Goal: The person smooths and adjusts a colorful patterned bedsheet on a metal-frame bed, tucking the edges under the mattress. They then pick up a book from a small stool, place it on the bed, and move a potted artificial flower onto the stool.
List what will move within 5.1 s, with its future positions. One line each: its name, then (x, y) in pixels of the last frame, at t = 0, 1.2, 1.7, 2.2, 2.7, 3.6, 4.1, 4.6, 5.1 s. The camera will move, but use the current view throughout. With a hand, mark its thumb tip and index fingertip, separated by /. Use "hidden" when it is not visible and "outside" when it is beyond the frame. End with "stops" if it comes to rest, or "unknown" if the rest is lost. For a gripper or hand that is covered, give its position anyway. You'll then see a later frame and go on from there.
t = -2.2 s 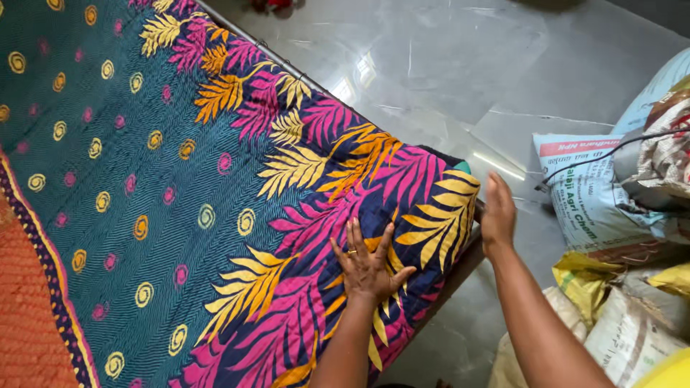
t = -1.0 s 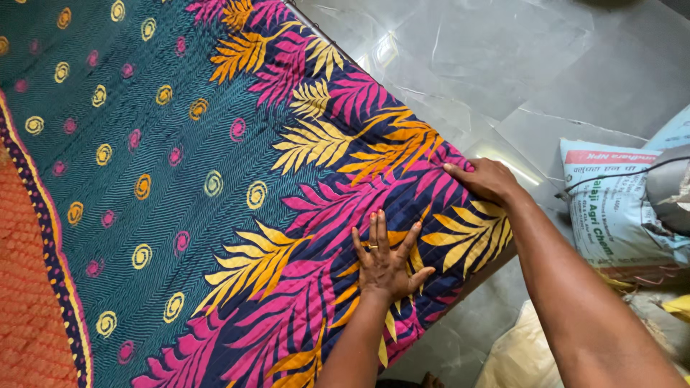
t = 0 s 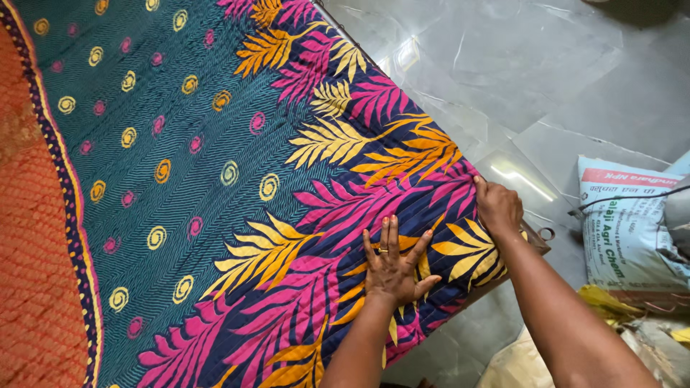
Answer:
colorful leaf-patterned bedsheet: (226, 194) (184, 230) (143, 269) (134, 295) (106, 293) (301, 94) stops
left hand: (439, 277)/(429, 230) (434, 307)/(417, 260) outside/(237, 375) outside outside outside outside outside outside
right hand: (477, 177)/(482, 194) (417, 234)/(420, 202) (335, 292)/(342, 259) outside outside/(162, 358) outside/(93, 366) outside outside outside

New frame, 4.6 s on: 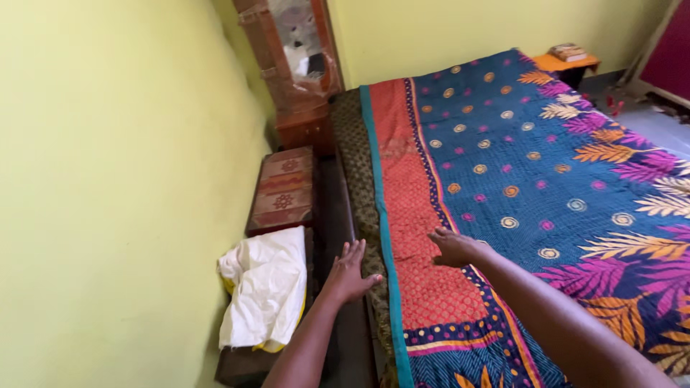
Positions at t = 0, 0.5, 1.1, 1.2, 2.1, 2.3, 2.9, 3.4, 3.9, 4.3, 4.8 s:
left hand: (380, 279)/(361, 238) (360, 249)/(347, 210) (323, 217)/(319, 183) (318, 214)/(315, 181) (329, 173)/(329, 147) (337, 160)/(335, 137) (358, 133)/(358, 113) (344, 99)/(345, 77) (341, 96)/(340, 79) (344, 91)/(344, 75) (357, 89)/(360, 74)
right hand: (434, 262)/(431, 232) (405, 229)/(406, 200) (391, 229)/(399, 203) (387, 228)/(397, 203) (393, 186)/(405, 163) (390, 176)/(401, 155) (408, 150)/(419, 131) (409, 110)/(421, 90) (375, 88)/(383, 70) (383, 90)/(393, 75) (399, 96)/(411, 85)

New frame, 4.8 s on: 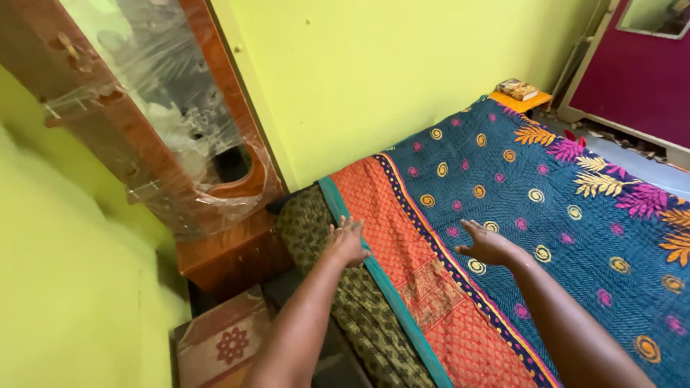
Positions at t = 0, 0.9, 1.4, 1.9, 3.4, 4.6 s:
colorful leaf-patterned bedsheet: (528, 232) (528, 232) (428, 204) (426, 213) (403, 203) (402, 207)
left hand: (370, 254)/(360, 217) (340, 214)/(334, 202) (343, 210)/(328, 205) (339, 202)/(334, 210) (307, 190)/(306, 187) (308, 209)/(311, 198)
right hand: (456, 250)/(463, 218) (357, 227)/(363, 213) (348, 248)/(363, 233) (362, 246)/(365, 243) (316, 237)/(320, 232) (329, 262)/(331, 260)

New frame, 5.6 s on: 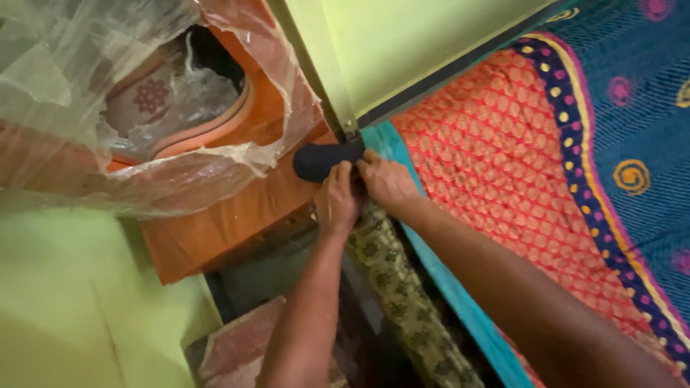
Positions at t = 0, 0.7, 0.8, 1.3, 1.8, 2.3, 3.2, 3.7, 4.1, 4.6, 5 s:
colorful leaf-patterned bedsheet: (561, 183) (539, 166) (544, 167) (626, 207) outside outside outside outside outside outside outside
left hand: (353, 176)/(349, 163) (337, 150)/(338, 141) (339, 151)/(339, 142) (368, 167)/(357, 137) (492, 386)/(492, 356) outside outside outside outside outside outside
right hand: (366, 173)/(361, 167) (349, 143)/(349, 142) (349, 144)/(348, 142) (475, 226)/(489, 200) outside outside outside outside outside outside outside

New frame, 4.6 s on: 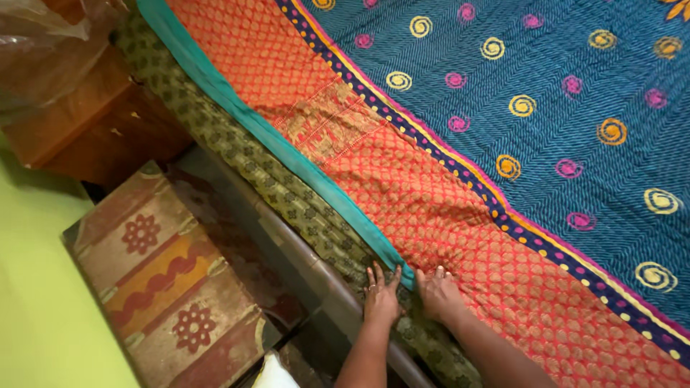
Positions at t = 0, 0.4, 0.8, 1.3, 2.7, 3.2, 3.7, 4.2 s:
colorful leaf-patterned bedsheet: (485, 151) (525, 177) (605, 222) (645, 242) outside outside outside outside
left hand: (405, 311)/(399, 264) (397, 290)/(391, 270) (488, 350)/(477, 324) outside/(538, 371) outside outside outside outside
right hand: (430, 300)/(426, 271) (436, 323)/(434, 303) (524, 376)/(521, 341) outside/(575, 385) outside outside outside outside

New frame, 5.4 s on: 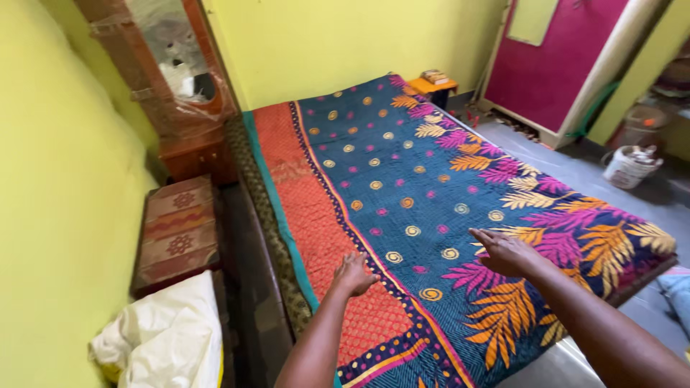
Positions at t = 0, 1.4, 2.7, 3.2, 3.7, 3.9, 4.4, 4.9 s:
colorful leaf-patterned bedsheet: (415, 221) (407, 255) (419, 272) (420, 272) (416, 276) (416, 277) (418, 272) (425, 238)
left hand: (377, 278)/(362, 253) outside outside/(355, 364) outside/(356, 362) outside/(354, 361) outside/(355, 359) outside/(357, 358) outside/(356, 368)
right hand: (480, 259)/(470, 228) outside/(371, 358) (446, 349)/(463, 337) (456, 352)/(466, 339) (465, 358)/(502, 380) (465, 358)/(490, 376) (465, 360)/(472, 364) (466, 383)/outside

